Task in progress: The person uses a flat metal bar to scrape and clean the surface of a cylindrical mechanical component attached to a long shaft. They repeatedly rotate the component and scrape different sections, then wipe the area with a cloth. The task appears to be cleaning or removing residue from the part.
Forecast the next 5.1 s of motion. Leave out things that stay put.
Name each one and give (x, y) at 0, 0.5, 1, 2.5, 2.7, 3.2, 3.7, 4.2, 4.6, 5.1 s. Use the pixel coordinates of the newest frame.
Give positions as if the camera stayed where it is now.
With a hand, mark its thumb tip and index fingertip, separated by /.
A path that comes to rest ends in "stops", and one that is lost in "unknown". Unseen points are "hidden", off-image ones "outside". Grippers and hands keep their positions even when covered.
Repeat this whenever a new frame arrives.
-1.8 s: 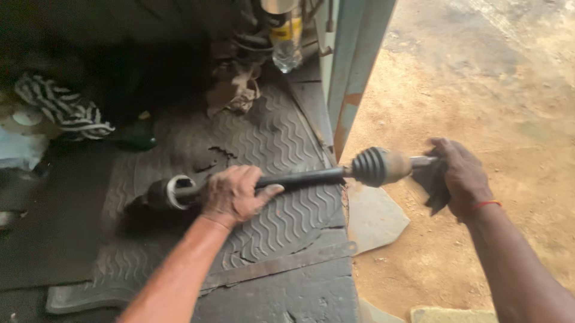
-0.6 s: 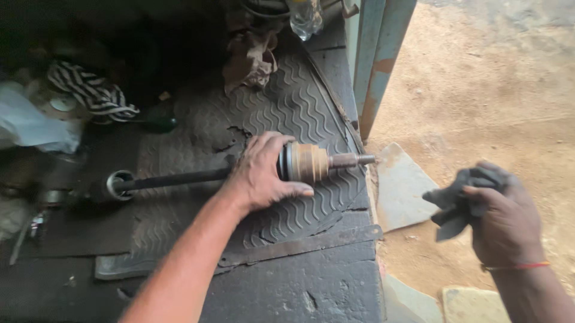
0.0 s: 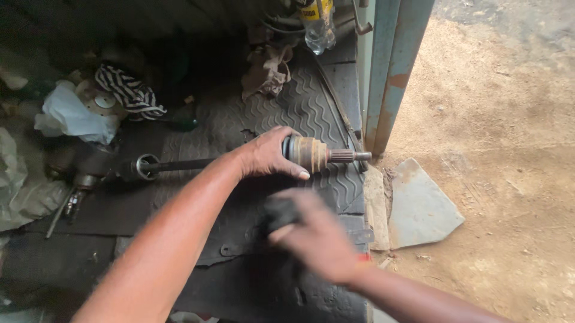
CV axle drive shaft: (216, 163) (224, 161) (229, 158) (235, 161) (237, 160) (227, 164) (231, 163) (228, 163) (229, 167) (230, 173)
dark grey cloth rag: (283, 218) (205, 229) stops
flat metal bar with end holes: (247, 249) (312, 246) (377, 263) (407, 188) (370, 186) (365, 250) (371, 247) (378, 229) (397, 223) (402, 235)
left hand: (303, 180)/(299, 139) (305, 178)/(300, 139) (315, 174)/(303, 123) (306, 187)/(302, 133) (311, 181)/(302, 131) (310, 180)/(295, 138) (311, 180)/(298, 139) (313, 181)/(301, 141) (312, 185)/(297, 142) (315, 188)/(295, 145)
right hand: (280, 238)/(279, 200) (339, 269)/(327, 221) (423, 285)/(419, 267) (408, 214)/(408, 188) (372, 199)/(371, 179) (327, 176)/(324, 152) (333, 165)/(330, 150) (331, 160)/(331, 141) (333, 157)/(330, 145) (330, 171)/(323, 154)

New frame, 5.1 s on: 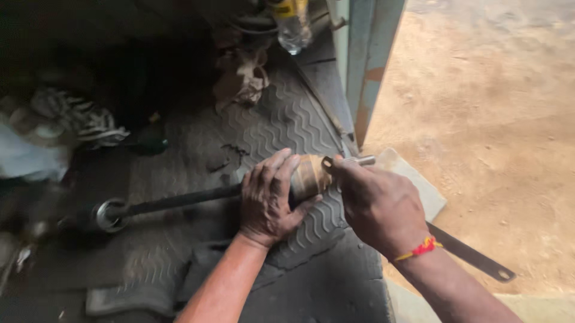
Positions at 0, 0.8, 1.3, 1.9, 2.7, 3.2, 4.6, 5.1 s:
CV axle drive shaft: (225, 192) (233, 190) (226, 190) (226, 191) (211, 185) (215, 179) (214, 180) (208, 186)
flat metal bar with end holes: (437, 235) (437, 214) (429, 212) (419, 260) (394, 268) (444, 289) (416, 244) (419, 260)
left hand: (320, 194)/(295, 151) (325, 195)/(296, 153) (322, 195)/(292, 154) (322, 193)/(292, 150) (312, 188)/(286, 146) (313, 188)/(291, 146) (310, 186)/(293, 148) (313, 195)/(294, 156)
right hand: (340, 176)/(330, 157) (338, 169)/(328, 153) (337, 163)/(328, 142) (331, 188)/(326, 155) (328, 185)/(317, 155) (343, 175)/(339, 149) (325, 165)/(322, 157) (333, 181)/(330, 174)

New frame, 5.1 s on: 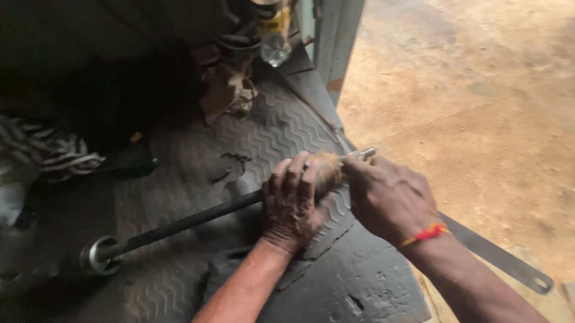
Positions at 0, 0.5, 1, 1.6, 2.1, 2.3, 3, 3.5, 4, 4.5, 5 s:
CV axle drive shaft: (228, 207) (233, 213) (232, 213) (231, 210) (231, 207) (232, 209) (228, 210) (226, 211) (231, 218) stops
flat metal bar with end holes: (453, 228) (449, 231) (455, 236) (448, 220) (455, 232) (454, 237) (454, 231) (451, 213) (461, 245) (456, 233) (456, 242)
right hand: (357, 177)/(348, 173) (354, 177)/(351, 171) (357, 191)/(348, 167) (352, 171)/(346, 154) (355, 175)/(348, 170) (352, 176)/(351, 176) (353, 181)/(345, 165) (349, 169)/(343, 167) (356, 185)/(355, 181) (356, 178)/(350, 166) (358, 191)/(347, 172)

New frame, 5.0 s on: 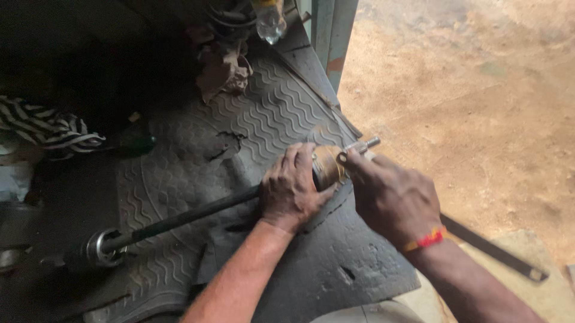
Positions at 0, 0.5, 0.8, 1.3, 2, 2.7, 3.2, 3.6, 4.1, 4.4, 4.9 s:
CV axle drive shaft: (229, 201) (225, 204) (229, 198) (232, 201) (242, 197) (244, 201) (235, 198) (224, 201) (223, 201) (230, 207) (242, 205)
flat metal bar with end holes: (449, 224) (434, 209) (435, 214) (452, 224) (447, 190) (473, 200) (460, 202) (442, 212) (436, 204) (437, 198) (457, 195)
right hand: (353, 174)/(343, 155) (346, 159)/(336, 147) (348, 164)/(342, 146) (367, 162)/(364, 146) (359, 152)/(347, 135) (371, 158)/(353, 144) (362, 157)/(346, 148) (350, 158)/(338, 152) (347, 150)/(333, 142) (344, 157)/(332, 143) (359, 156)/(344, 147)

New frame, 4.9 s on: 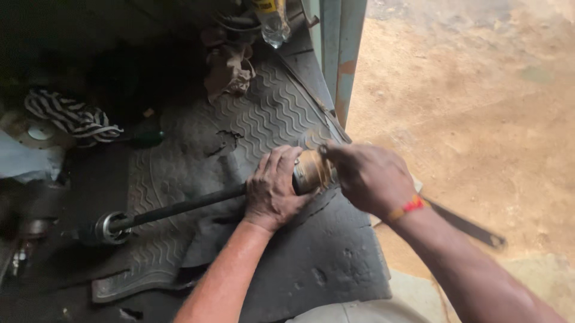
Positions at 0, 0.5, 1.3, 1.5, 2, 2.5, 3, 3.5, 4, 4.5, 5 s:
CV axle drive shaft: (225, 195) (227, 187) (226, 190) (223, 192) (219, 188) (216, 187) (222, 184) (210, 184) (207, 190) (210, 192) (203, 193)
flat metal bar with end holes: (431, 206) (459, 210) (431, 227) (417, 216) (410, 238) (408, 234) (399, 201) (398, 199) (340, 143) (398, 184) (405, 197)
left hand: (322, 189)/(299, 148) (318, 189)/(297, 149) (319, 187)/(296, 146) (319, 188)/(297, 146) (316, 186)/(296, 145) (312, 177)/(290, 151) (316, 176)/(292, 147) (308, 167)/(286, 128) (315, 172)/(286, 135) (315, 168)/(291, 136) (312, 171)/(287, 133)
right hand: (338, 159)/(326, 148) (354, 153)/(345, 136) (336, 168)/(323, 154) (321, 156)/(314, 147) (335, 176)/(322, 151) (336, 178)/(327, 155) (320, 148)/(311, 132) (321, 149)/(306, 127) (345, 154)/(343, 131) (314, 140)/(298, 130) (326, 148)/(307, 130)

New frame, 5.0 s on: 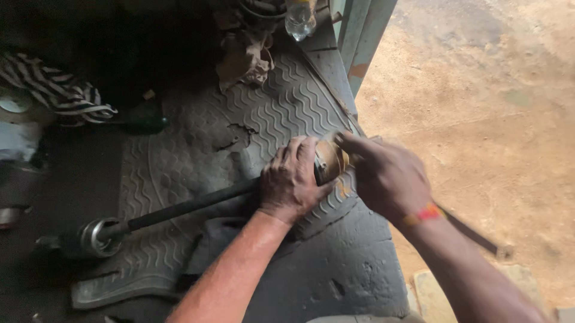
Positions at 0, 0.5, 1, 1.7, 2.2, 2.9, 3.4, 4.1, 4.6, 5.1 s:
CV axle drive shaft: (220, 196) (222, 195) (223, 194) (223, 194) (220, 196) (234, 196) (240, 192) (238, 192) stops
flat metal bar with end holes: (445, 215) (433, 204) (445, 212) (444, 221) (427, 215) (457, 250) (362, 140) (352, 144) (361, 157) (359, 150)
right hand: (361, 157)/(342, 137) (348, 150)/(330, 132) (358, 154)/(340, 136) (351, 155)/(337, 132) (343, 157)/(333, 130) (365, 177)/(355, 148) (376, 161)/(370, 133) (370, 173)/(359, 139) (377, 177)/(368, 149) (370, 169)/(362, 140)

